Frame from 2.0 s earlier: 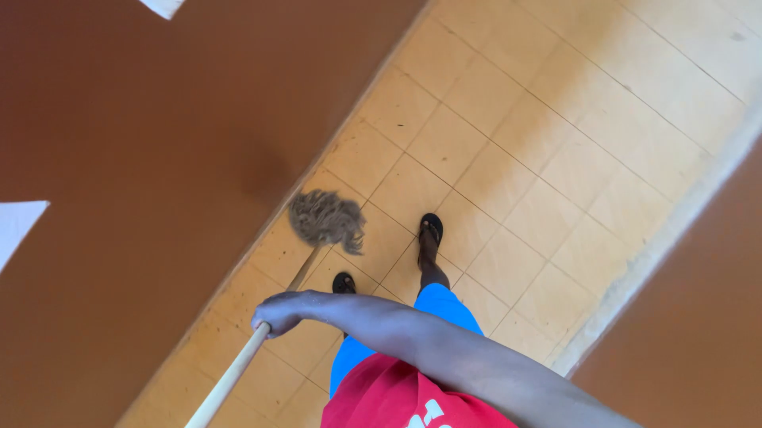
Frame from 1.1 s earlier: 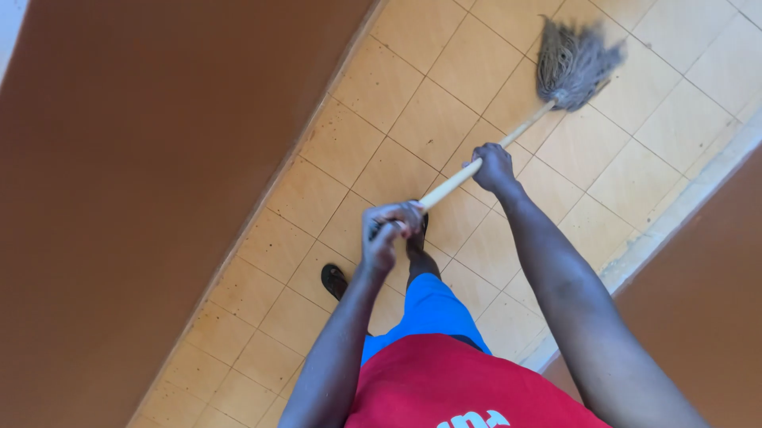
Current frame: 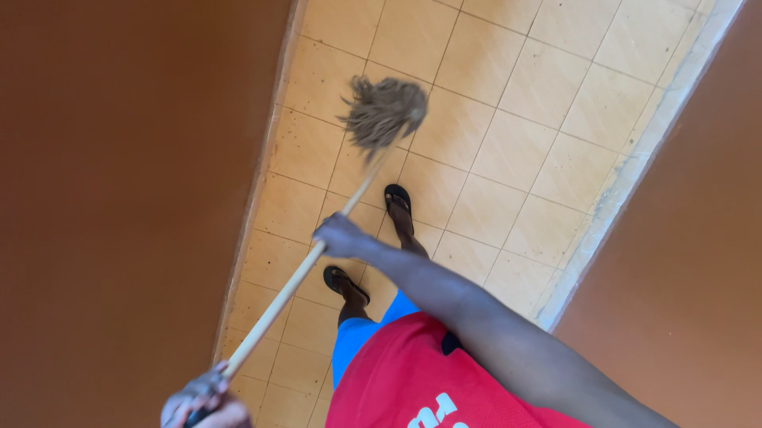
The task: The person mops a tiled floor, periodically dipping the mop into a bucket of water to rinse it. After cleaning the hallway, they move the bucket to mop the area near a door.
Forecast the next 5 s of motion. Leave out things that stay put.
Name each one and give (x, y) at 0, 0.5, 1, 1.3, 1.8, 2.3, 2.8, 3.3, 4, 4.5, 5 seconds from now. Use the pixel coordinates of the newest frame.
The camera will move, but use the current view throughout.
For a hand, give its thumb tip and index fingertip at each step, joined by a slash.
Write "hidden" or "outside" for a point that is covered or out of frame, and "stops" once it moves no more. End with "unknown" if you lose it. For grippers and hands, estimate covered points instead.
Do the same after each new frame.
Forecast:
string mop with wooden handle: (348, 209) (509, 139) (404, 277) (332, 340) (445, 326) (533, 364) outside outside outside outside outside
left hand: (181, 405)/(199, 407) (383, 209)/(388, 216) outside outside outside outside outside outside outside outside outside
right hand: (320, 249)/(322, 247) (459, 158)/(464, 157) (374, 262)/(383, 264) (303, 339)/(307, 334) (403, 330)/(406, 329) (477, 323)/(483, 323) (346, 379)/(351, 381) outside (472, 385)/(478, 385) (402, 420)/(406, 421) outside

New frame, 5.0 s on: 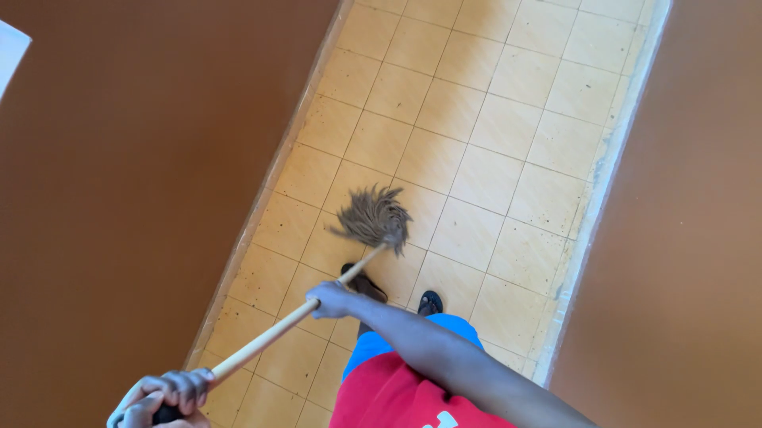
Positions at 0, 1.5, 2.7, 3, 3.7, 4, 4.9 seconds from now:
string mop with wooden handle: (345, 278) (211, 364) outside outside outside outside outside
left hand: (158, 399)/(172, 409) outside outside outside outside outside outside
right hand: (313, 314)/(314, 306) (222, 371)/(225, 366) (308, 413)/(310, 415) (244, 422)/(249, 421) outside outside outside

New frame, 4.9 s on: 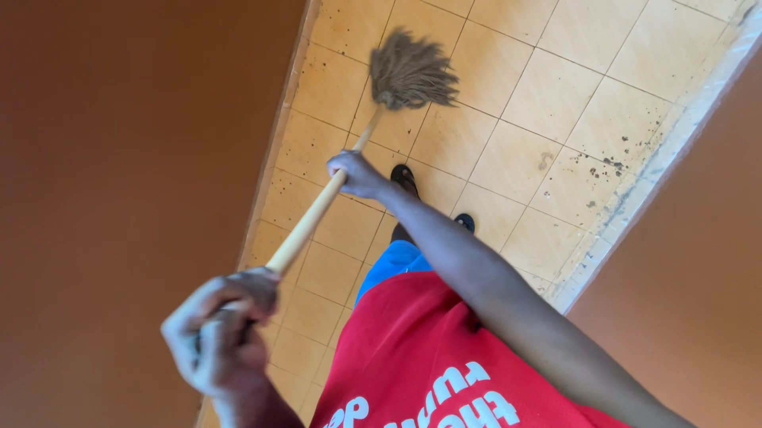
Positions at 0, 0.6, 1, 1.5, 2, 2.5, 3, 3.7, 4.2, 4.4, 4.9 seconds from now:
string mop with wooden handle: (358, 147) (485, 249) (525, 288) (366, 307) (339, 337) (473, 380) (402, 412) (264, 392) (361, 426) outside outside
left hand: (234, 315)/(254, 312) (318, 321)/(326, 325) (410, 304)/(411, 317) outside outside (345, 416)/(348, 424) outside outside outside outside outside
right hand: (331, 185)/(339, 177) (430, 244)/(436, 238) (472, 265)/(479, 265) (352, 280)/(354, 279) (315, 336)/(316, 332) (433, 344)/(438, 340) (388, 350)/(393, 356) (257, 360)/(262, 359) (336, 394)/(338, 390) (380, 399)/(385, 396) outside

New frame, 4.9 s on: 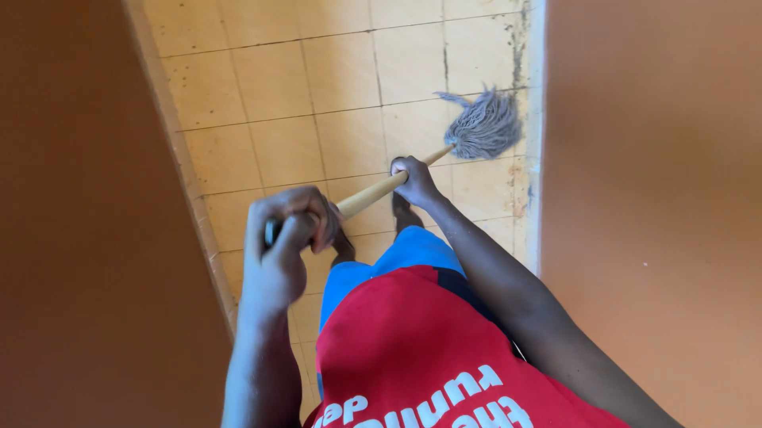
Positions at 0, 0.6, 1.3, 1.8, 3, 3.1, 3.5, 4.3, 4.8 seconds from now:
string mop with wooden handle: (426, 162) (209, 252) (328, 282) (462, 276) (148, 360) (156, 363) (262, 369) (447, 396) outside
left hand: (309, 223)/(317, 241) outside outside (336, 328)/(340, 335) outside outside outside outside outside
right hand: (392, 181)/(398, 179) (236, 256)/(237, 250) (306, 298)/(307, 293) (422, 260)/(429, 258) (168, 351)/(169, 347) (163, 365)/(164, 360) (238, 366)/(240, 364) (407, 338)/(411, 341) (329, 351)/(336, 355)

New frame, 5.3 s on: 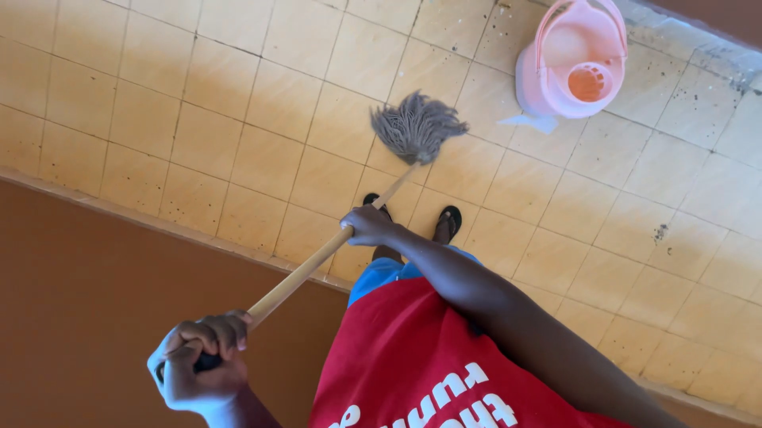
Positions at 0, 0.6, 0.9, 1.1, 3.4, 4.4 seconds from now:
string mop with wooden handle: (380, 202) (540, 191) (592, 217) (610, 225) outside outside
left hand: (199, 353)/(215, 357) (418, 223)/(421, 232) (515, 215)/(514, 225) (589, 233)/(583, 246) (485, 18)/(465, 16) outside
right hand: (350, 240)/(349, 233) (482, 208)/(483, 204) (519, 218)/(522, 216) (518, 221)/(526, 222) outside outside

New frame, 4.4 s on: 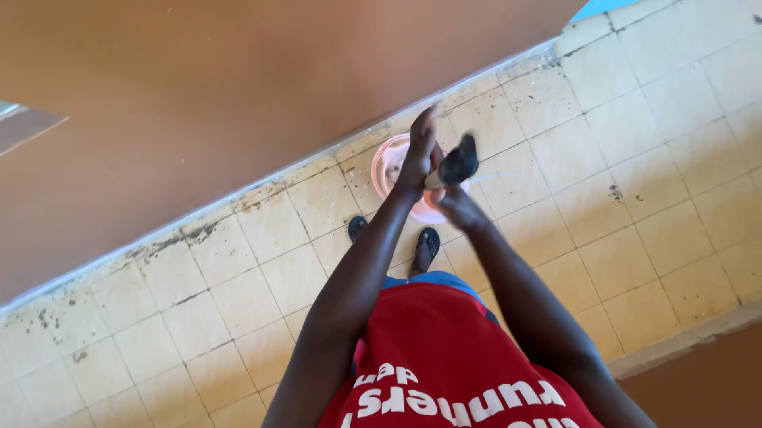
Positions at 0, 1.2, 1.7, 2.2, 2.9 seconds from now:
string mop with wooden handle: (431, 181) (473, 109) (475, 110) (441, 135) (433, 130)
left hand: (433, 128)/(434, 113) (471, 71)/(471, 36) (475, 76)/(481, 40) (446, 80)/(458, 60) (442, 75)/(463, 49)
right hand: (428, 178)/(422, 137) (506, 63)/(483, 55) (494, 74)/(490, 49) (451, 74)/(468, 63) (465, 84)/(476, 56)

